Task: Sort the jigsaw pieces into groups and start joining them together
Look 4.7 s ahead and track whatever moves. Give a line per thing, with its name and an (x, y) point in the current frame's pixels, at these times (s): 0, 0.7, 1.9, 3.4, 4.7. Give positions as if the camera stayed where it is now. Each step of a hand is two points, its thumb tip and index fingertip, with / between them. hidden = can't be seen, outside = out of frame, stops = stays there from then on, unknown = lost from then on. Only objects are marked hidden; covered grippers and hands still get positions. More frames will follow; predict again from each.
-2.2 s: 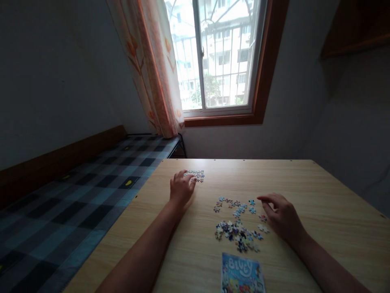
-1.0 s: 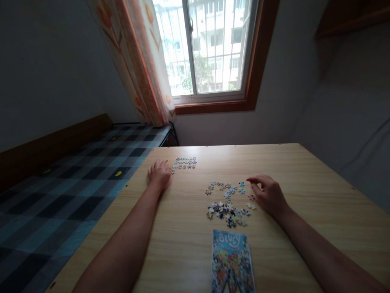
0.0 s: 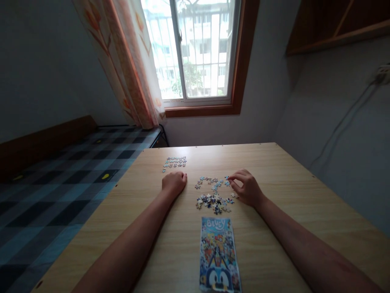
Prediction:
right hand: (230, 181)/(227, 181) (233, 193)/(223, 192) (229, 209)/(230, 207) (225, 208)/(226, 206) (224, 205)/(225, 204)

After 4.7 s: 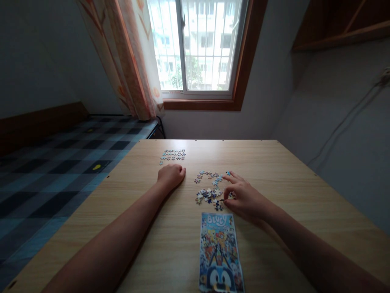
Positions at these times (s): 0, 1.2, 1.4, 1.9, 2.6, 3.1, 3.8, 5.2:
dark jigsaw piece: (224, 200) (175, 168) (173, 168) (173, 168) (167, 164) stops
left hand: (185, 169)/(181, 175) (175, 166)/(172, 168) (172, 167)/(170, 167) (178, 178)/(171, 171) (175, 174)/(168, 167) (173, 172)/(165, 166) (174, 172)/(165, 166) (200, 206)/(194, 195)
right hand: (225, 201)/(226, 200) (236, 176)/(232, 173) (236, 175)/(233, 173) (234, 176)/(229, 175) (234, 180)/(230, 179) (233, 180)/(230, 178) (234, 179)/(230, 178) (236, 173)/(233, 173)

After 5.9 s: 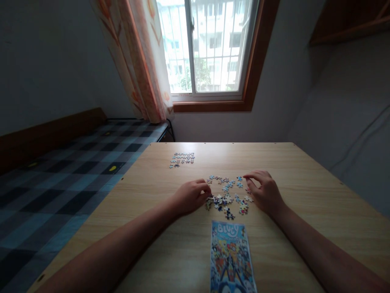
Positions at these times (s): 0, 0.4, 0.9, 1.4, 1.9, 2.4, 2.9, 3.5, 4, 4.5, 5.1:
pale jigsaw piece: (210, 197) (185, 179) (184, 180) (182, 170) (182, 169) stops
left hand: (209, 192)/(210, 194) (184, 174)/(180, 180) (176, 179)/(184, 180) (184, 176)/(183, 174) (183, 176)/(182, 176) (186, 182)/(186, 173) (191, 180)/(189, 172) (191, 178)/(185, 170) stops

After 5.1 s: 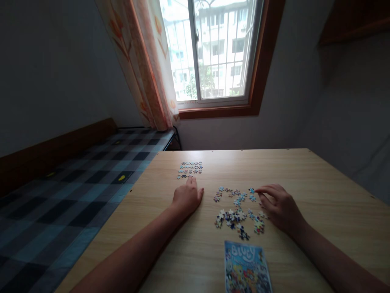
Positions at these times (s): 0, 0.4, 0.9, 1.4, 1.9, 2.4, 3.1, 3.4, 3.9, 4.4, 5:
multicolored jigsaw piece: hidden hidden (228, 214) (236, 209) (234, 209) (220, 201) (199, 185) (198, 183) (197, 177) stops
left hand: (201, 189)/(196, 179) (218, 207)/(221, 204) (222, 212)/(225, 212) (219, 207)/(219, 210) (228, 214)/(229, 209) (216, 201)/(217, 202) (202, 194)/(198, 190) (199, 193)/(197, 193) (194, 187)/(195, 180) stops
right hand: (260, 195)/(256, 194) (259, 196)/(254, 195) (237, 220)/(229, 214) (240, 212)/(235, 212) (244, 213)/(240, 212) (247, 214)/(240, 208) (254, 209)/(243, 205) (252, 211)/(243, 210) (250, 212)/(243, 213) stops

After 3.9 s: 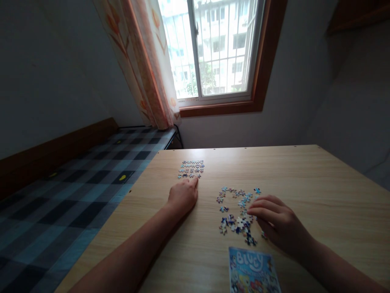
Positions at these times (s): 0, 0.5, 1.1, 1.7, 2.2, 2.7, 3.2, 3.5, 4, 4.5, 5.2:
multicolored jigsaw piece: hidden hidden hidden hidden hidden hidden (232, 217) (231, 215) (205, 194) (207, 194) (204, 177)
left hand: (195, 186)/(197, 179) (198, 187)/(198, 178) (198, 186)/(198, 178) (215, 211)/(218, 213) (221, 230)/(209, 225) (223, 219)/(216, 218) (233, 220)/(232, 216) (231, 215)/(230, 214) (201, 189)/(204, 191) (204, 203)/(202, 206) (206, 188)/(204, 180)

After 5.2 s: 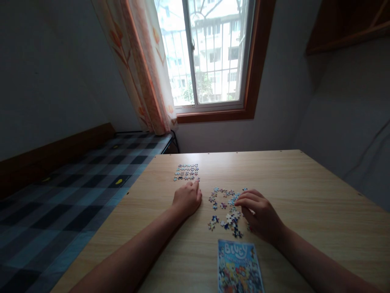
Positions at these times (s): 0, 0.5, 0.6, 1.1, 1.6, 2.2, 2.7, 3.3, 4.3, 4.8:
blue and white jigsaw piece: hidden hidden hidden hidden hidden hidden hidden (234, 219) (216, 194) (196, 183)
left hand: (199, 190)/(198, 182) (198, 188)/(197, 182) (198, 188)/(196, 183) (197, 187)/(197, 181) (213, 211)/(203, 214) (215, 211)/(204, 214) (216, 207)/(206, 213) (215, 207)/(205, 213) (214, 193)/(214, 196) (193, 185)/(193, 182)
right hand: (242, 204)/(235, 208) (243, 204)/(235, 208) (242, 204)/(235, 208) (244, 203)/(237, 206) (237, 215)/(232, 212) (232, 213)/(229, 214) (237, 202)/(229, 197) (239, 219)/(234, 219) (243, 204)/(239, 203) (253, 193)/(248, 192)

